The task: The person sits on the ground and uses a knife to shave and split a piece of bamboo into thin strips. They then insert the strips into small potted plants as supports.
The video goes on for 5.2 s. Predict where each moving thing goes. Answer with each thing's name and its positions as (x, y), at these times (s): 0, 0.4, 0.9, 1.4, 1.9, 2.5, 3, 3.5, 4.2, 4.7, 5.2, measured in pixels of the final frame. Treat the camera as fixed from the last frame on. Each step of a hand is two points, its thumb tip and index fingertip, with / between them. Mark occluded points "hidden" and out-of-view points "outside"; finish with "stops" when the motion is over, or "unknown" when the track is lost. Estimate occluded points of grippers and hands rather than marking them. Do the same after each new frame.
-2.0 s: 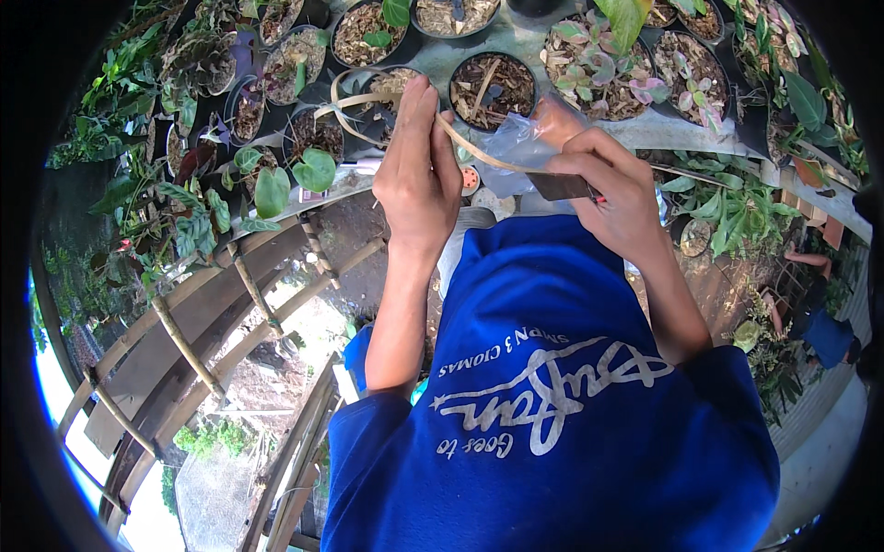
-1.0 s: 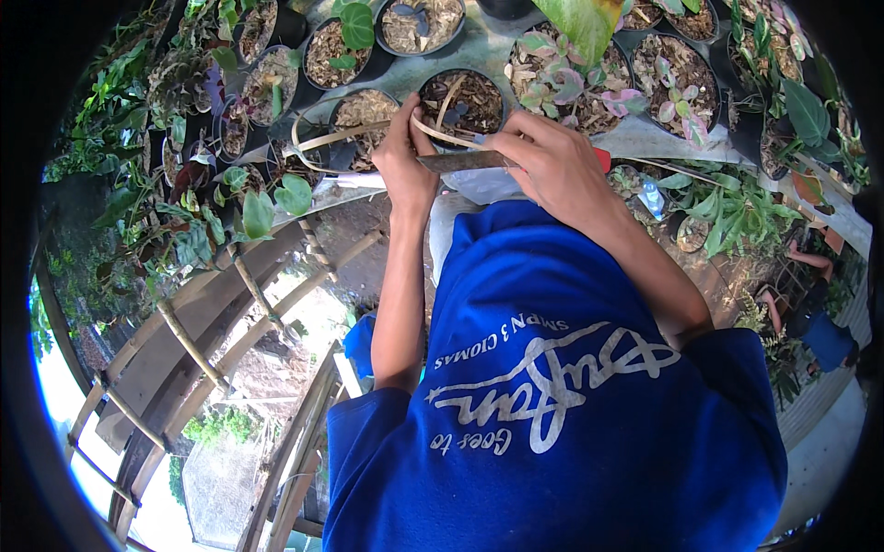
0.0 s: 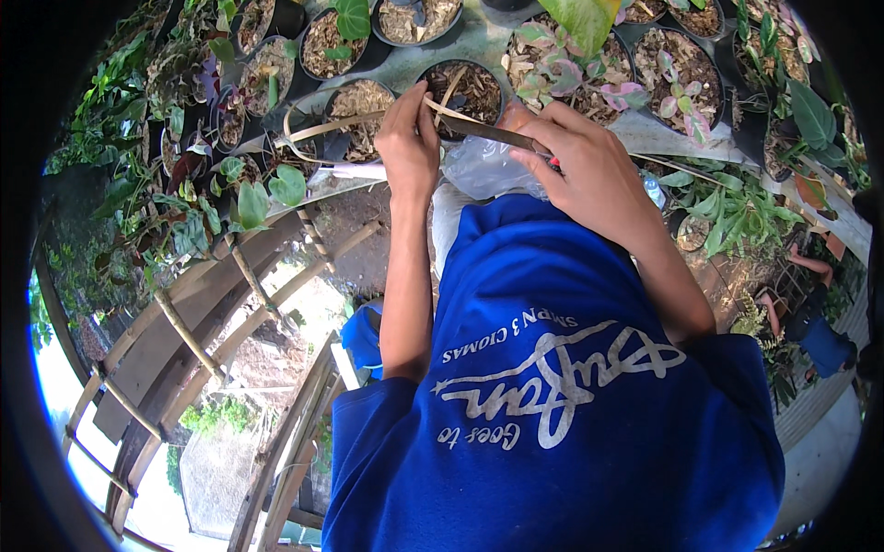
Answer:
knife with red handle: (522, 142) (525, 133) (519, 126) (542, 133) (530, 142) (483, 123) (500, 96) (509, 80) (511, 80) (503, 95) (507, 91)
thin bamboo strip: (453, 115) (454, 121) (450, 124) (432, 119) (441, 119) (442, 123) (446, 105) (449, 100) (454, 93) (454, 96) (450, 104)
clear plastic bag: (486, 166) (487, 167) (507, 174) (509, 165) (510, 165) (499, 179) (506, 175) stops
left hand: (423, 104)/(421, 85) (408, 127)/(400, 122) (489, 135)/(489, 129) (467, 121)/(463, 127) (481, 118)/(472, 126) (482, 129)/(475, 126) (484, 133)/(433, 125) (488, 121)/(408, 87) (487, 118)/(427, 88) (488, 120)/(425, 91) (489, 131)/(420, 91)
right hand: (520, 155)/(525, 136) (511, 146)/(521, 133) (507, 140)/(509, 117) (526, 141)/(530, 121) (526, 152)/(528, 136) (485, 135)/(473, 109) (475, 112)/(473, 100) (479, 102)/(476, 91) (480, 109)/(483, 95) (477, 116)/(484, 107) (477, 110)/(478, 90)

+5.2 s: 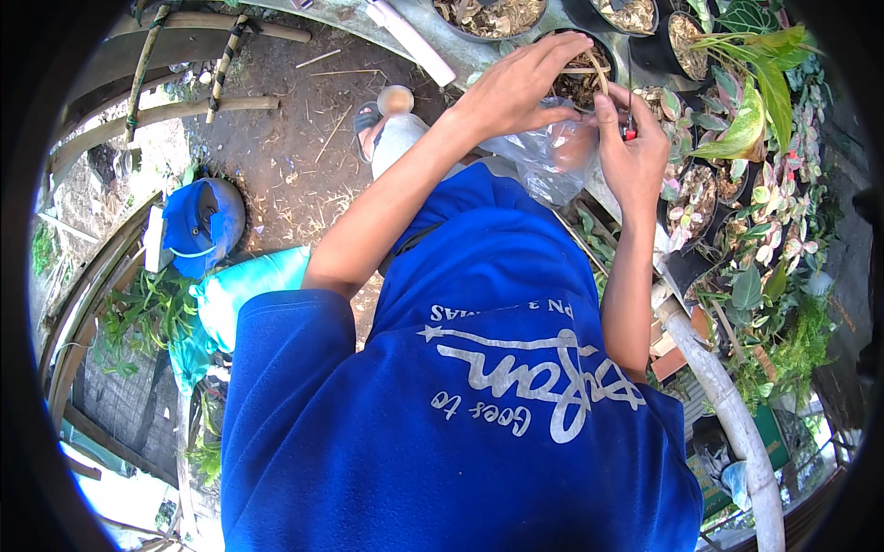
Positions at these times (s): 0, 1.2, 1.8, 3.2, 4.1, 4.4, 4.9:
knife with red handle: (630, 113) (621, 99) (621, 89) (622, 94) (619, 79) (623, 93) (623, 143)
thin bamboo strip: (580, 70) (584, 76) (573, 71) (574, 73) (575, 54) (573, 54) (572, 68)
clear plastic bag: (555, 160) (552, 150) (554, 151) (555, 154) (557, 147) (561, 148) (564, 143)
left hand: (574, 115)/(589, 43) (573, 63)/(574, 46) (586, 79)/(575, 41) (574, 80)/(575, 60) (582, 71)/(572, 76) (579, 69)/(569, 74) (563, 68)/(555, 61)
right hand: (597, 98)/(604, 86) (608, 83)/(610, 77) (606, 75)/(608, 67) (597, 84)/(603, 74) (591, 87)/(615, 72) (600, 94)/(622, 79) (606, 135)/(615, 126)

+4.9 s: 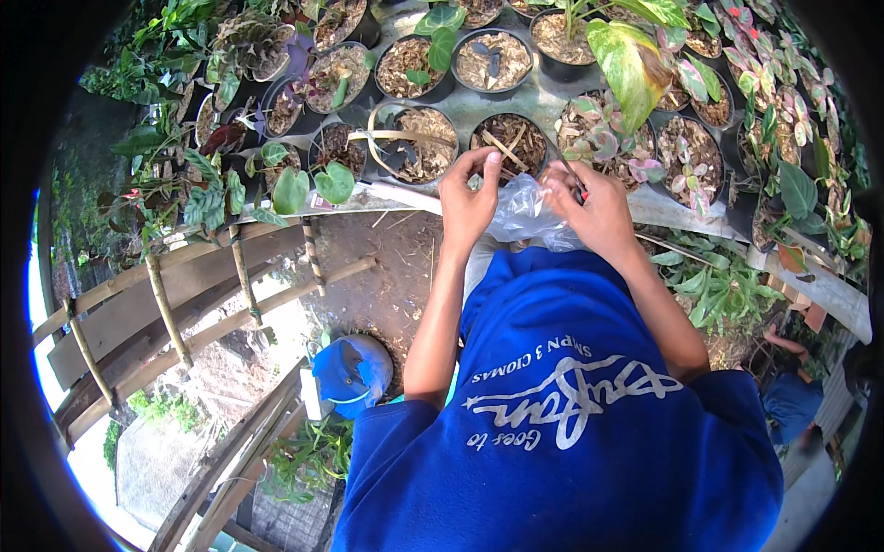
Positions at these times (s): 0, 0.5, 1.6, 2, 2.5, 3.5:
knife with red handle: (570, 175) (566, 178) (565, 183) (565, 183) (562, 194) (539, 195)
right hand: (552, 183)/(556, 167) (551, 187)/(552, 171) (547, 184)/(551, 176) (545, 183)/(548, 170) (542, 194)/(542, 187) (525, 203)/(527, 200)

